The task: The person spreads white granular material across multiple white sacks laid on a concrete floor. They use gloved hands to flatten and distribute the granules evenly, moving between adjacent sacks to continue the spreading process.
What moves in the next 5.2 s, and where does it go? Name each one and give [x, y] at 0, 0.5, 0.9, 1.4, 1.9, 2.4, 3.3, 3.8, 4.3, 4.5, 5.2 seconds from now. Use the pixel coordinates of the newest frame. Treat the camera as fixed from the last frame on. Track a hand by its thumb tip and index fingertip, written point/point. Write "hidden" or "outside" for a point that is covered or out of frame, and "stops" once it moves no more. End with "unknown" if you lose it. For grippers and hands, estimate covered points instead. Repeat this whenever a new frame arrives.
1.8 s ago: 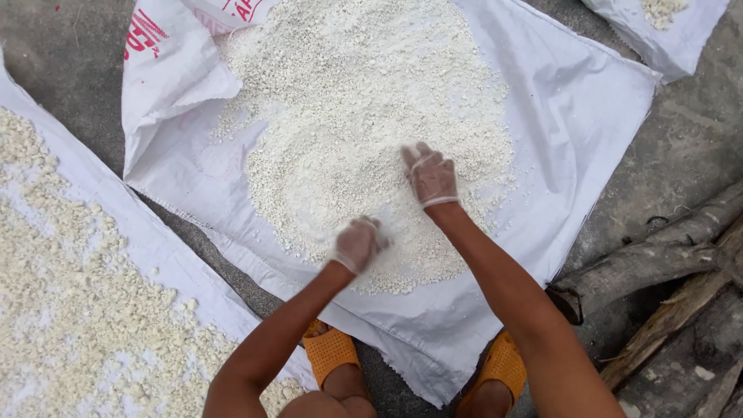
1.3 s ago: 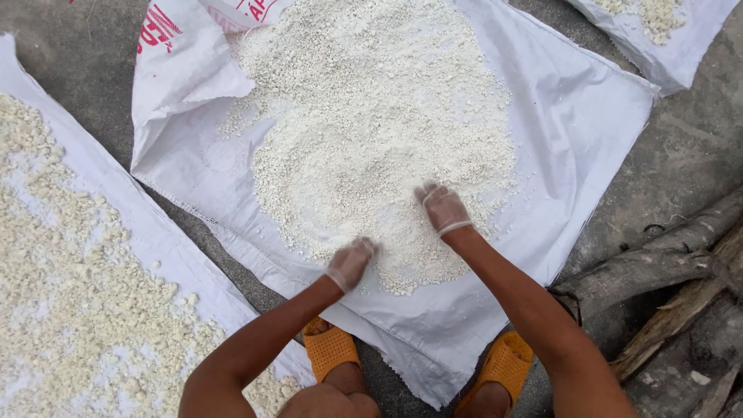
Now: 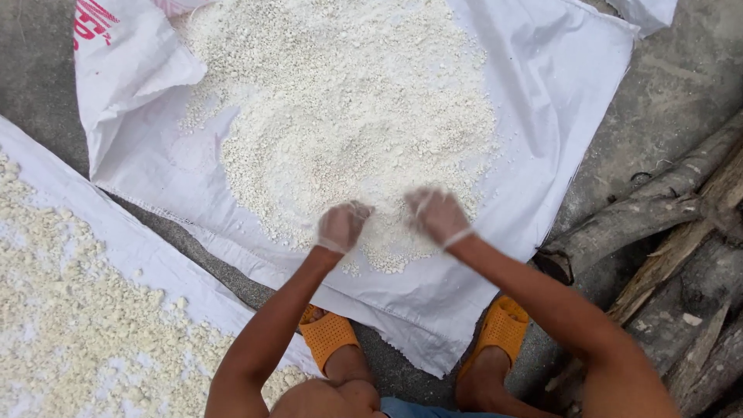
coarse cream granules: [81, 319] [81, 319] [81, 319] [81, 319] [81, 319] [81, 319] outside outside outside outside outside
left hand: [371, 213]/[366, 214] [381, 266]/[386, 237] [360, 202]/[350, 207] [338, 192]/[336, 197] [311, 188]/[312, 190] [309, 191]/[298, 194] outside outside [245, 409]/[231, 383] [227, 393]/[225, 385] outside
right hand: [399, 215]/[410, 216] [407, 208]/[410, 215] [386, 243]/[395, 247] [422, 211]/[425, 206] [345, 239]/[339, 234] [353, 197]/[355, 191] [326, 383]/[343, 360] [295, 383]/[310, 360] [310, 414]/[322, 387] [314, 392]/[328, 373] outside

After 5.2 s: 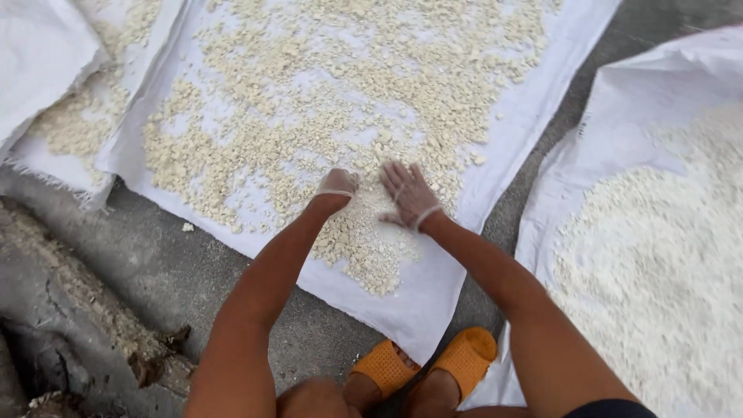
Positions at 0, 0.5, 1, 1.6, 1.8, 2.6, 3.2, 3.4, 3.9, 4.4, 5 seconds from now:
coarse cream granules: [337, 110] [356, 97] [304, 101] [297, 115] [289, 109] [289, 110] [285, 119] [282, 120] [286, 117] [288, 116] [294, 105]
left hand: [359, 183]/[354, 189] [324, 170]/[314, 178] [338, 241]/[331, 206] [316, 178]/[311, 146] [308, 195]/[293, 165] [318, 218]/[319, 191] [322, 253]/[320, 221] [339, 242]/[335, 208] [346, 231]/[345, 199] [350, 236]/[343, 200] [324, 191]/[293, 160]
right hand: [376, 222]/[380, 175] [384, 261]/[391, 210] [321, 209]/[330, 176] [314, 194]/[324, 158] [314, 179]/[326, 142] [315, 220]/[319, 189] [327, 220]/[336, 192] [347, 266]/[348, 230] [347, 208]/[354, 176] [360, 202]/[390, 158] [343, 218]/[350, 177]

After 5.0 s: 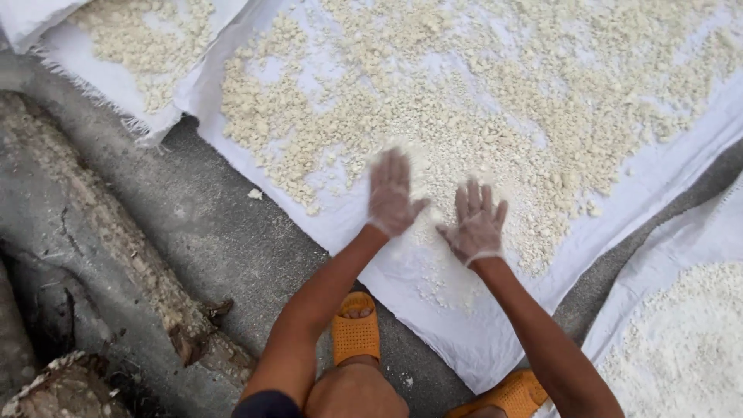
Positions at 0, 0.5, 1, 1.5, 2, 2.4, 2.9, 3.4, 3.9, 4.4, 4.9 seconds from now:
coarse cream granules: [459, 104] [455, 100] [455, 99] [458, 94] [480, 86] [479, 90] [478, 100] [475, 99] [479, 92] [479, 85] [480, 76]
left hand: [433, 200]/[407, 154] [408, 207]/[397, 170] [352, 152]/[318, 125] [337, 201]/[332, 179] [262, 210]/[247, 195] [272, 206]/[262, 194] [358, 182]/[362, 184] [349, 163]/[347, 171] [396, 182]/[380, 143] [420, 165]/[416, 128] [317, 154]/[272, 130]
right hand: [436, 230]/[457, 189] [413, 221]/[421, 190] [361, 194]/[363, 162] [360, 220]/[366, 179] [365, 224]/[371, 185] [360, 220]/[358, 190] [397, 205]/[405, 180] [368, 237]/[375, 195] [402, 185]/[412, 155] [398, 221]/[414, 185] [371, 204]/[377, 169]

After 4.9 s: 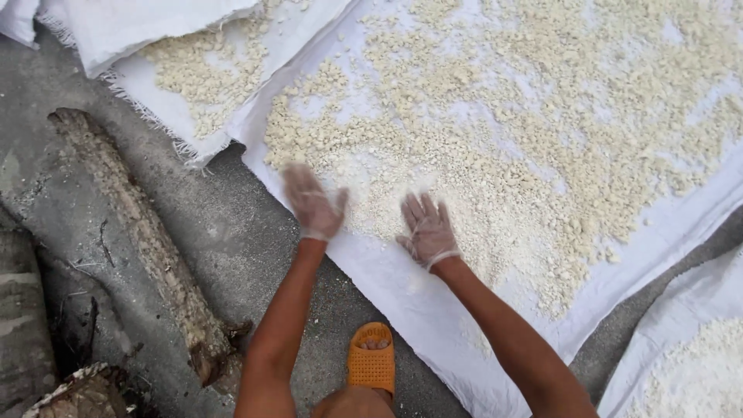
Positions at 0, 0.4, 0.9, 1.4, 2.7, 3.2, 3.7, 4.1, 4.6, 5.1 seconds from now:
coarse cream granules: [505, 128] [499, 123] [518, 125] [519, 124] [516, 116] [514, 113] [487, 143] [486, 136] [498, 123] [477, 126]
left hand: [348, 188]/[310, 164] [383, 192]/[354, 163] [395, 145]/[370, 111] [391, 204]/[378, 174] [407, 162]/[389, 126] [370, 137]/[376, 130] [426, 184]/[404, 170] [509, 193]/[520, 166] [508, 164]/[505, 153] [488, 179]/[489, 176]
right hand: [395, 238]/[402, 205] [391, 242]/[402, 208] [391, 244]/[403, 209] [396, 180]/[405, 151] [407, 203]/[440, 171] [401, 205]/[421, 175] [504, 227]/[544, 209] [523, 197]/[528, 180] [482, 168]/[497, 152] [500, 167]/[526, 149]

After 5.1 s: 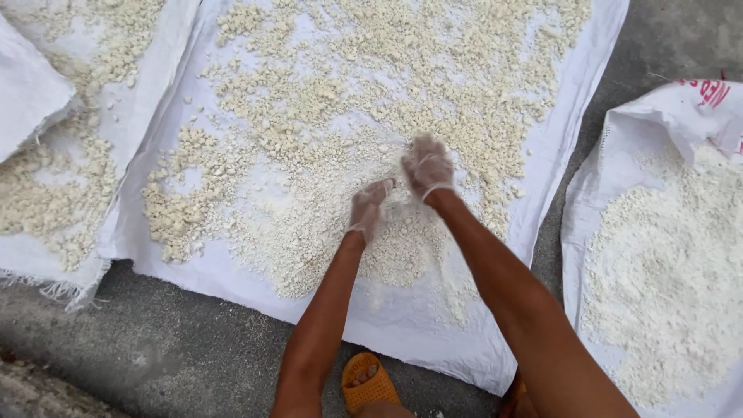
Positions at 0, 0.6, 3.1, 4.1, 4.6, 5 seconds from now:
coarse cream granules: [360, 134] [387, 133] [365, 136] [391, 127] [378, 131] [370, 137]
left hand: [391, 179]/[391, 175] [393, 223]/[391, 212] [394, 179]/[392, 176] [429, 172]/[440, 169] [379, 180]/[404, 184] [410, 145]/[403, 143]
right hand: [398, 160]/[413, 134] [406, 241]/[421, 216] [481, 179]/[508, 170] [422, 160]/[431, 129] [421, 145]/[437, 118] [435, 189]/[441, 173]

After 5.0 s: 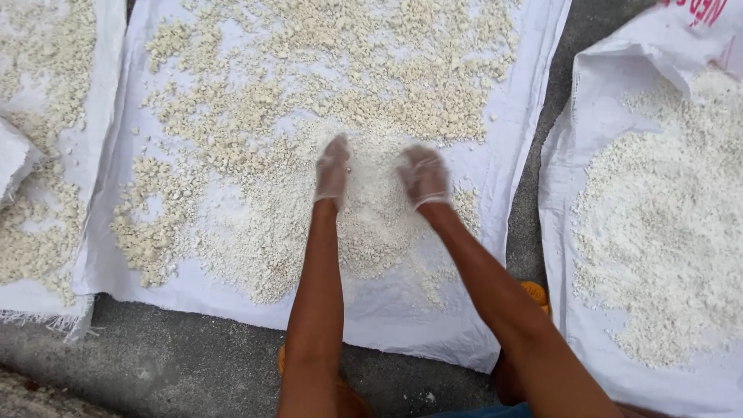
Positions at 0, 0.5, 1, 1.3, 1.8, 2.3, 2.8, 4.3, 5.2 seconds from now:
coarse cream granules: [313, 134] [314, 134] [314, 139] [316, 137] [325, 139] [323, 140] [316, 126] [316, 105] [277, 91]
left hand: [342, 137]/[345, 134] [400, 164]/[401, 158] [396, 169]/[376, 168] [386, 186]/[383, 181] [391, 170]/[383, 144] [394, 147]/[411, 160] [376, 237]/[377, 236] [280, 191]/[263, 166] [234, 212]/[207, 186]
right hand: [398, 173]/[401, 155] [423, 186]/[421, 176] [425, 199]/[458, 184] [389, 202]/[390, 189] [389, 178]/[394, 159] [396, 144]/[406, 121] [386, 230]/[408, 214] [271, 190]/[275, 153] [253, 236]/[249, 198]

